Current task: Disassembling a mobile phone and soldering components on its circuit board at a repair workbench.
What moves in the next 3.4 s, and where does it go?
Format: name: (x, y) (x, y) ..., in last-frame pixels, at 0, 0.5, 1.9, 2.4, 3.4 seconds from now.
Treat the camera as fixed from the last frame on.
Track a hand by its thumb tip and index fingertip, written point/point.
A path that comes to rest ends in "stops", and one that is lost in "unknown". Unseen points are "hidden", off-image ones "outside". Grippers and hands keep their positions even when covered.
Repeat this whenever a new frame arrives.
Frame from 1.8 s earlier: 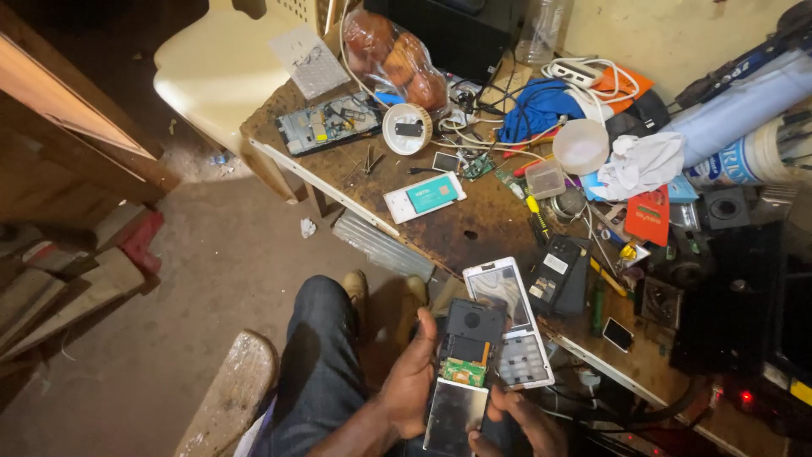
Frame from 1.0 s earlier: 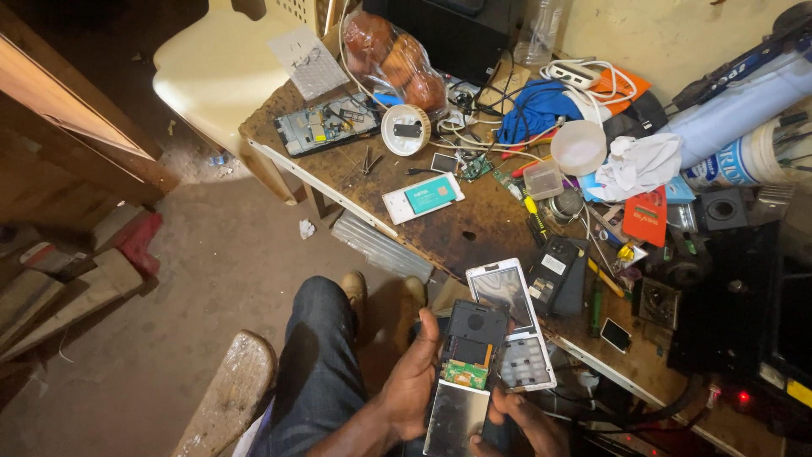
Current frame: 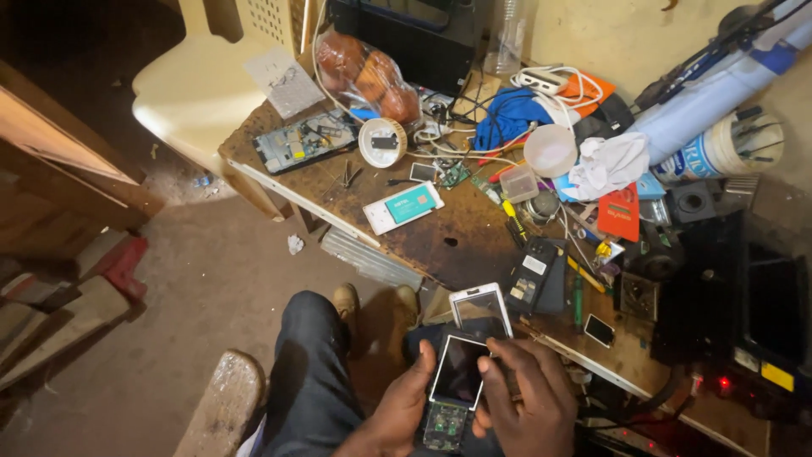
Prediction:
black phone body with screen and circuit board: (454, 392) (452, 394) (454, 378) (451, 381) (464, 363)
white-rimmed phone front cover with keypad: (483, 317) (483, 317) (482, 380) (470, 381) (478, 360)
left hand: (423, 344)/(485, 405) (432, 347)/(473, 353) (416, 349)/(477, 349) (427, 345)/(482, 345) (437, 356)/(459, 334)
right hand: (488, 363)/(490, 344) (474, 361)/(483, 346) (471, 414)/(479, 365) (457, 441)/(474, 369) (467, 404)/(479, 365)

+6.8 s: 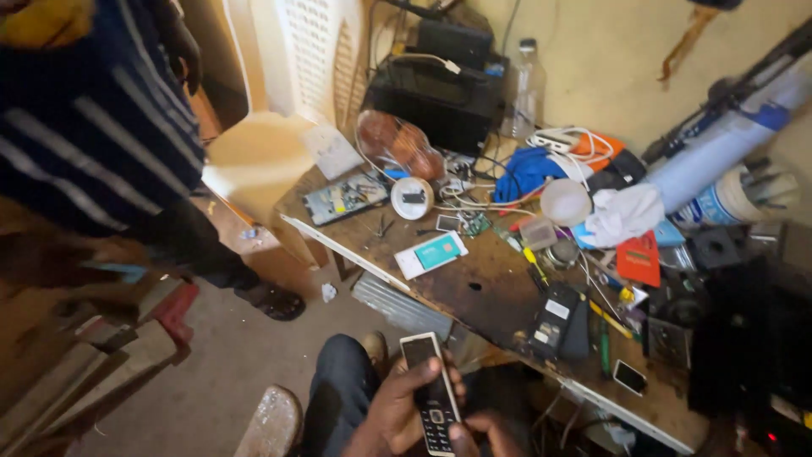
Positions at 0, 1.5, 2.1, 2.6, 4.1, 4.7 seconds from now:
black phone body with screen and circuit board: (431, 395) (448, 385) (453, 381) (454, 379) (466, 360) (446, 371)
white-rimmed phone front cover with keypad: (431, 395) (448, 385) (455, 377) (456, 378) hidden hidden
left hand: (439, 363)/(450, 360) (392, 331)/(466, 328) (406, 335)/(441, 336) (403, 333)/(442, 339) (424, 334)/(443, 333) (408, 348)/(449, 335)
right hand: (458, 429)/(459, 431) (487, 398)/(462, 400) (469, 412)/(479, 389) (469, 414)/(477, 389) (494, 402)/(483, 392) (468, 409)/(458, 396)

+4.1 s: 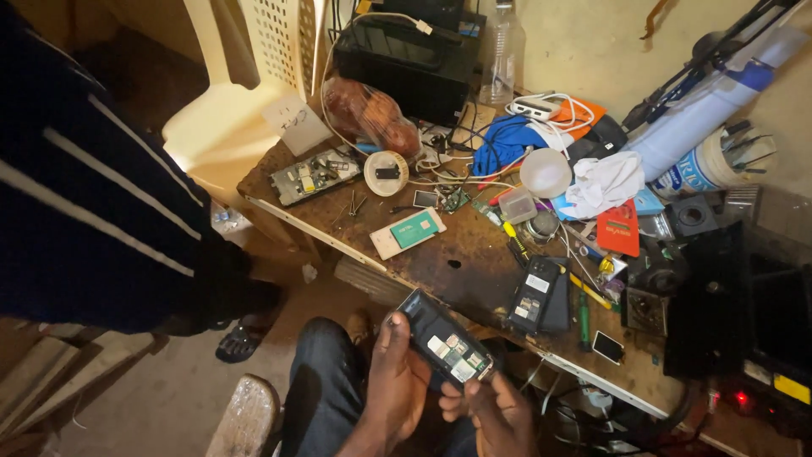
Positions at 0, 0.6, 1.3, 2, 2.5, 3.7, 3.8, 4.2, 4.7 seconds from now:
black phone body with screen and circuit board: (443, 340) (423, 352) (430, 348) (397, 335) (362, 303) (383, 302) stops
left hand: (397, 317)/(418, 314) (381, 332)/(425, 315) (401, 336)/(437, 317) (365, 324)/(416, 322) (327, 293)/(390, 286) (356, 285)/(400, 278) (354, 287)/(399, 277) (352, 288)/(389, 279) (353, 289)/(390, 285)
right hand: (472, 380)/(462, 370) (447, 388)/(437, 375) (446, 390)/(434, 382) (437, 369)/(431, 362) (417, 240)/(429, 227) (434, 253)/(429, 234) (432, 248)/(429, 231) (444, 225)/(436, 218) (447, 231)/(425, 212)

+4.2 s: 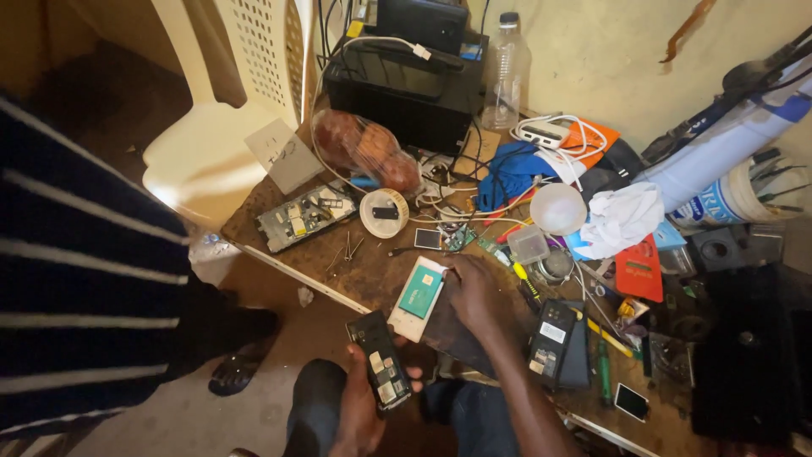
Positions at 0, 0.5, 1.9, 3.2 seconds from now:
black phone body with screen and circuit board: (379, 361) (380, 365) (394, 392) (395, 416)
left hand: (351, 348)/(391, 331) (353, 349)/(393, 338) (360, 367)/(418, 357) (367, 388)/(423, 389)
right hand: (450, 272)/(441, 262) (454, 279)/(429, 259) (449, 396)/(443, 383) (445, 430)/(431, 386)

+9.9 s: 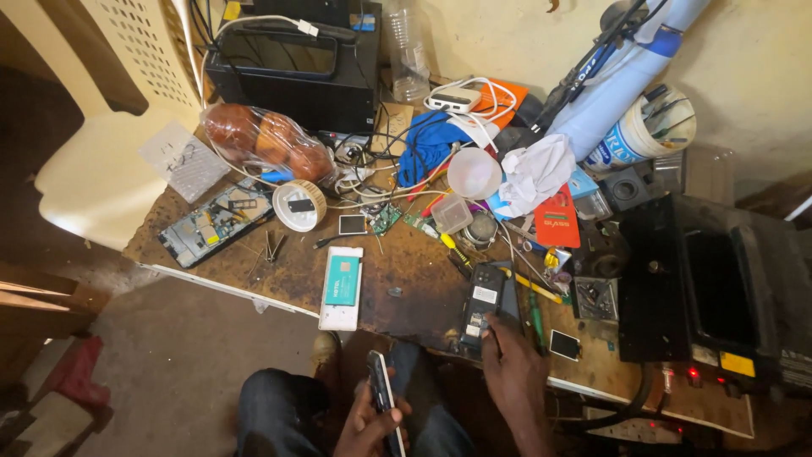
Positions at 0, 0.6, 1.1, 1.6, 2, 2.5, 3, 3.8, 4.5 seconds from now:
black phone body with screen and circuit board: (386, 405) (388, 404) (381, 405) (378, 407) (381, 410) (381, 408) (379, 409) (366, 401) (362, 392)
white-rimmed phone front cover with keypad: (391, 405) (393, 403) (386, 405) (383, 407) (387, 410) (387, 408) (384, 409) (370, 400) (367, 391)
black keypad phone with open back: (481, 306) (478, 297) (521, 320) (519, 323) (491, 296) (495, 291) (496, 293) (406, 291) (406, 291)
left hand: (399, 404)/(391, 373) (401, 406)/(392, 372) (394, 405)/(387, 376) (393, 412)/(386, 380) (395, 408)/(388, 380) (392, 408)/(386, 380) (391, 409)/(384, 380) (364, 403)/(382, 363) (366, 399)/(360, 359)
right hand: (488, 335)/(487, 317) (451, 319)/(486, 297) (552, 323)/(522, 295) (530, 324)/(519, 290) (497, 309)/(513, 286) (486, 310)/(510, 286) (485, 309)/(509, 286) (436, 334)/(438, 322) (380, 427)/(377, 440)

